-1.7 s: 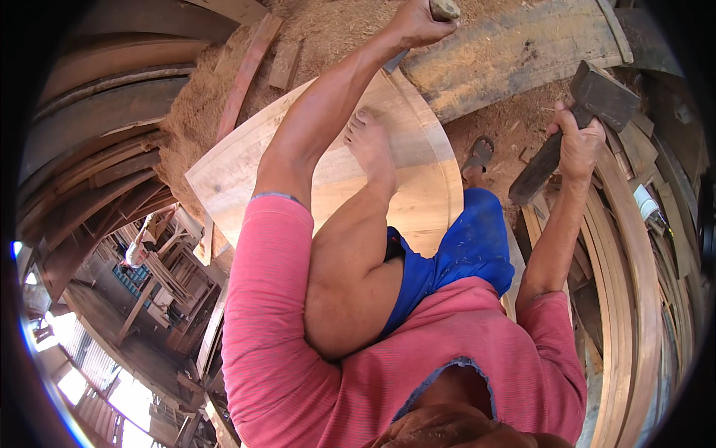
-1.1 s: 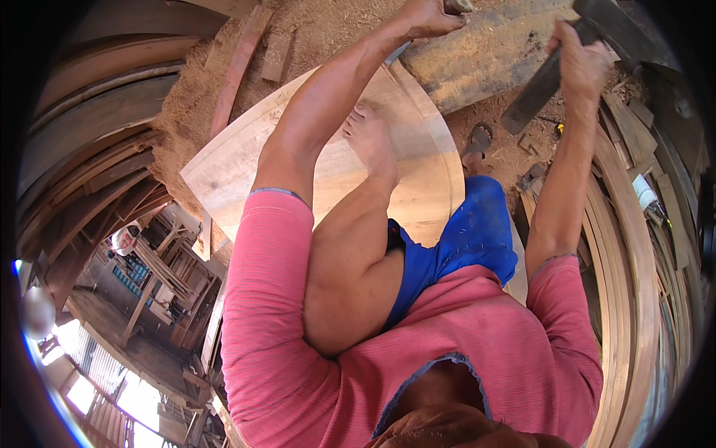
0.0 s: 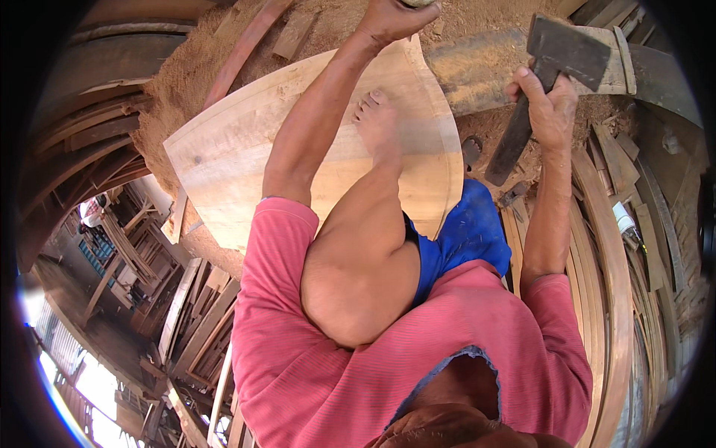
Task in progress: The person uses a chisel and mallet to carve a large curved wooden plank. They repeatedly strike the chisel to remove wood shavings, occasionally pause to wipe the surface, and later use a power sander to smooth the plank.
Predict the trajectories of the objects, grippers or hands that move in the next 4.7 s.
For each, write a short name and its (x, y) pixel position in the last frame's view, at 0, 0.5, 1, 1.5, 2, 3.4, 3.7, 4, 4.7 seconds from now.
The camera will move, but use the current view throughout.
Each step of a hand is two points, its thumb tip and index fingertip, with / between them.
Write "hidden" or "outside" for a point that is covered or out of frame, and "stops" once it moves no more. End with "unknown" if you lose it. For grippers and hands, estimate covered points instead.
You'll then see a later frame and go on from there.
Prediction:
wooden-handled chisel: (412, 7) (405, 11) (408, 17) (398, 31) (407, 24) (407, 40) (401, 38) (401, 31) (409, 43)
dark axe-shaped mallet: (548, 76) (656, 141) (655, 155) (458, 25) (640, 130) (560, 61) (476, 56) (572, 89) (578, 92)
left hand: (437, 5)/outside (429, 19)/(416, 8) (435, 30)/(424, 12) (426, 43)/(420, 21) (435, 35)/(423, 25) (436, 51)/(428, 31) (429, 43)/(418, 31) (430, 37)/(417, 32) (437, 54)/(428, 37)
right hand: (523, 68)/(523, 71) (646, 100)/(650, 81) (654, 115)/(660, 94) (445, 51)/(453, 32) (606, 79)/(612, 71) (491, 49)/(495, 28) (446, 76)/(455, 55) (515, 84)/(521, 77) (492, 61)/(497, 37)

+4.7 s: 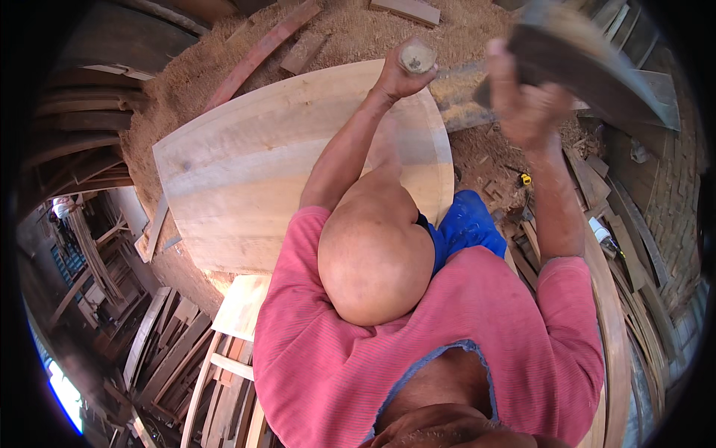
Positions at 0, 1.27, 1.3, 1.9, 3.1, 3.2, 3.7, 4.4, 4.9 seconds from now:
wooden-handled chisel: (415, 60) (411, 48) (411, 48) (440, 47) (449, 50) (446, 50) (454, 58) (454, 59) (409, 7)
dark axe-shaped mallet: (554, 73) (490, 86) (490, 90) (500, 166) (556, 124) (560, 121) (502, 81) (505, 83) (513, 143)
left hand: (438, 71)/(431, 57) (436, 55)/(423, 48) (437, 51)/(423, 46) (458, 58)/(448, 51) (472, 57)/(471, 50) (469, 57)/(469, 50) (478, 68)/(477, 59) (479, 69)/(475, 55) (434, 9)/(426, 2)
right hand: (495, 57)/(498, 40) (469, 92)/(473, 89) (469, 94)/(474, 94) (486, 160)/(488, 172) (548, 112)/(544, 116) (551, 108)/(548, 112) (495, 79)/(502, 88) (495, 76)/(498, 90) (499, 140)/(499, 154)

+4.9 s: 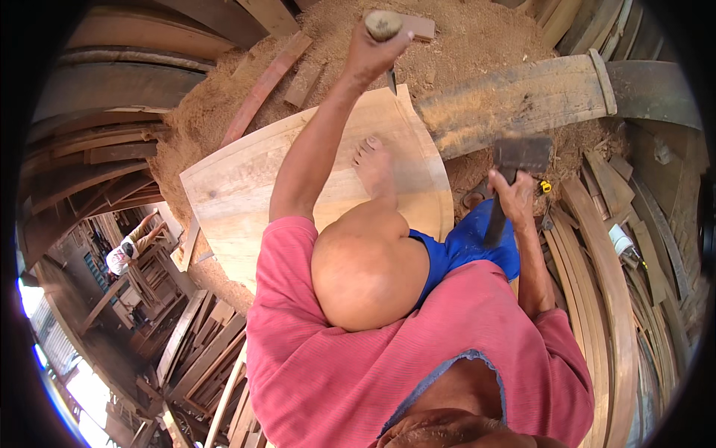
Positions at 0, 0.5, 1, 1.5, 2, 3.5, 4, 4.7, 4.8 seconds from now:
wooden-handled chisel: (385, 39) (381, 69) (387, 76) (390, 88) (384, 94) hidden hidden (303, 208) (304, 161)
dark axe-shaped mallet: (510, 172) (523, 104) (551, 117) (516, 105) (492, 111) (511, 103) (511, 103) (516, 106) (518, 105)
left hand: (411, 37)/(403, 30) (406, 71)/(394, 66) (411, 79)/(398, 76) (413, 95)/(402, 85) (407, 98)/(395, 91) (374, 151)/(368, 145) (384, 160)/(381, 151) (311, 187)/(303, 190) (316, 141)/(302, 141)
right hand: (493, 172)/(495, 185) (484, 117)/(491, 118) (498, 118)/(505, 114) (447, 101)/(457, 94) (398, 112)/(404, 93) (435, 160)/(440, 167) (441, 171)/(445, 175) (510, 125)/(529, 113) (514, 126)/(532, 116)

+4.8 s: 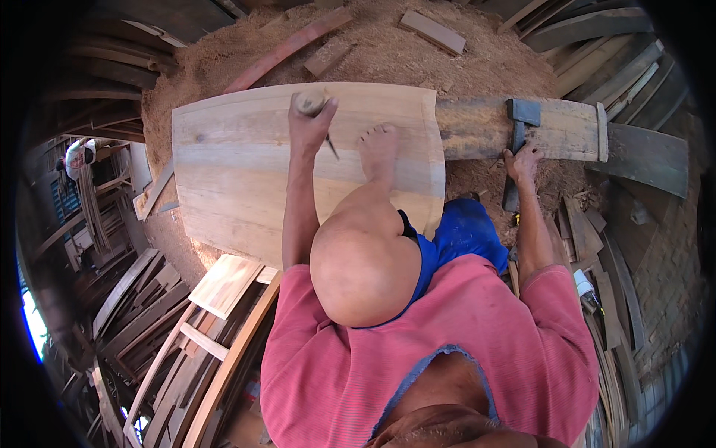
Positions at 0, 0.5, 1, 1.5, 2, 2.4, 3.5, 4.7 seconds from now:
wooden-handled chisel: (315, 116) (423, 66) (427, 72) (423, 82) (411, 72) (425, 76) (444, 69) (431, 75)
dark axe-shaped mallet: (519, 134) (557, 105) (638, 152) (646, 166) (490, 75) (634, 142) (580, 131) (503, 99)
left hand: (335, 100)/(320, 98) (448, 69)/(435, 63) (447, 80)/(437, 74) (442, 92)/(433, 83) (435, 80)/(426, 73) (446, 85)/(436, 80) (466, 80)/(454, 69) (452, 83)/(444, 74)
right hand: (511, 150)/(529, 146) (527, 123)/(534, 118) (608, 126)/(605, 117) (611, 111)/(611, 107) (459, 95)/(475, 81) (589, 101)/(592, 103) (535, 113)/(544, 113) (482, 105)/(489, 92)

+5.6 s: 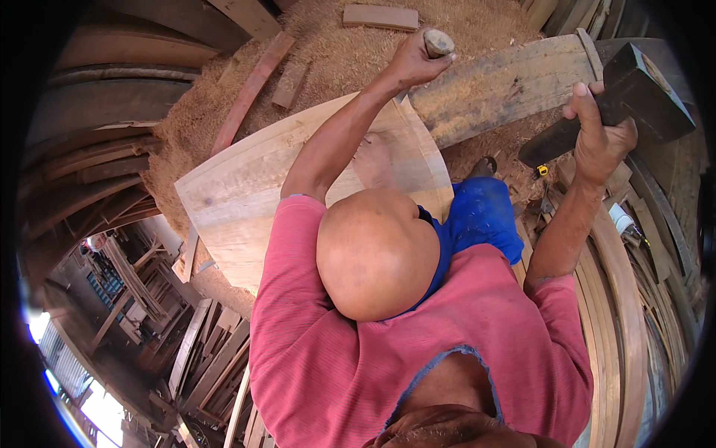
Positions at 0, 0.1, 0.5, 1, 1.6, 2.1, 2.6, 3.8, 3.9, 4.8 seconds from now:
wooden-handled chisel: (426, 57) (429, 58) (435, 62) (442, 64) (443, 64) (399, 53) (392, 65) (386, 65) (388, 68) (390, 91)
dark axe-shaped mallet: (610, 110) (607, 110) (606, 103) (596, 92) (518, 77) (516, 78) (560, 78) (498, 78) (525, 80) (421, 62)
left hand: (454, 59)/(443, 45) (456, 60)/(445, 46) (463, 67)/(454, 52) (467, 72)/(460, 56) (468, 75)/(463, 57) (425, 56)/(412, 49) (417, 72)/(404, 65) (409, 65)/(398, 64) (411, 72)/(401, 69) (413, 90)/(405, 63)
right hand: (580, 85)/(586, 86) (582, 87)/(588, 87) (582, 81)/(589, 81) (565, 74)/(570, 75) (497, 81)/(504, 76) (493, 84)/(499, 84) (511, 73)/(522, 66) (458, 95)/(469, 89) (479, 98)/(487, 86) (423, 94)/(436, 79)

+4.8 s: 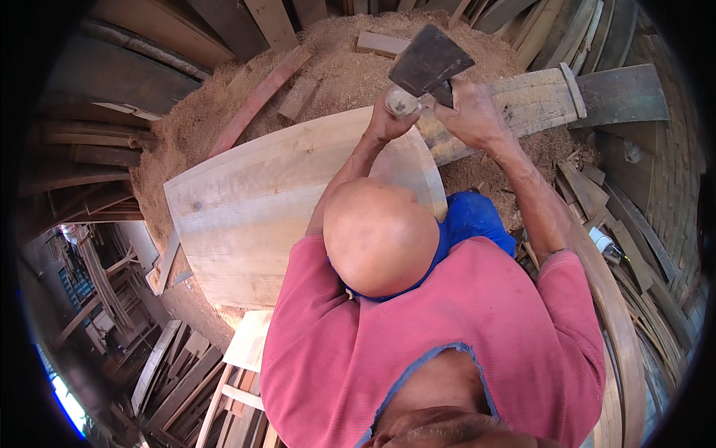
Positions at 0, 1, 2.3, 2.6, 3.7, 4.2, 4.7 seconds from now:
wooden-handled chisel: (402, 104) (440, 80) (438, 82) (410, 68) (395, 104) (392, 85) (401, 97)
dark axe-shaped mallet: (437, 76) (562, 128) (516, 97) (515, 96) (526, 117) (492, 88) (599, 92)
left hand: (422, 105)/(417, 82) (465, 85)/(457, 74) (462, 87)/(456, 74) (432, 74)/(422, 66) (416, 112)/(410, 100) (415, 86)/(406, 84) (420, 104)/(409, 98)
right hand: (438, 102)/(447, 93) (551, 113)/(549, 111) (500, 87)/(499, 97) (499, 87)/(500, 96) (475, 98)/(475, 85) (465, 95)/(467, 78) (563, 64)/(567, 52)

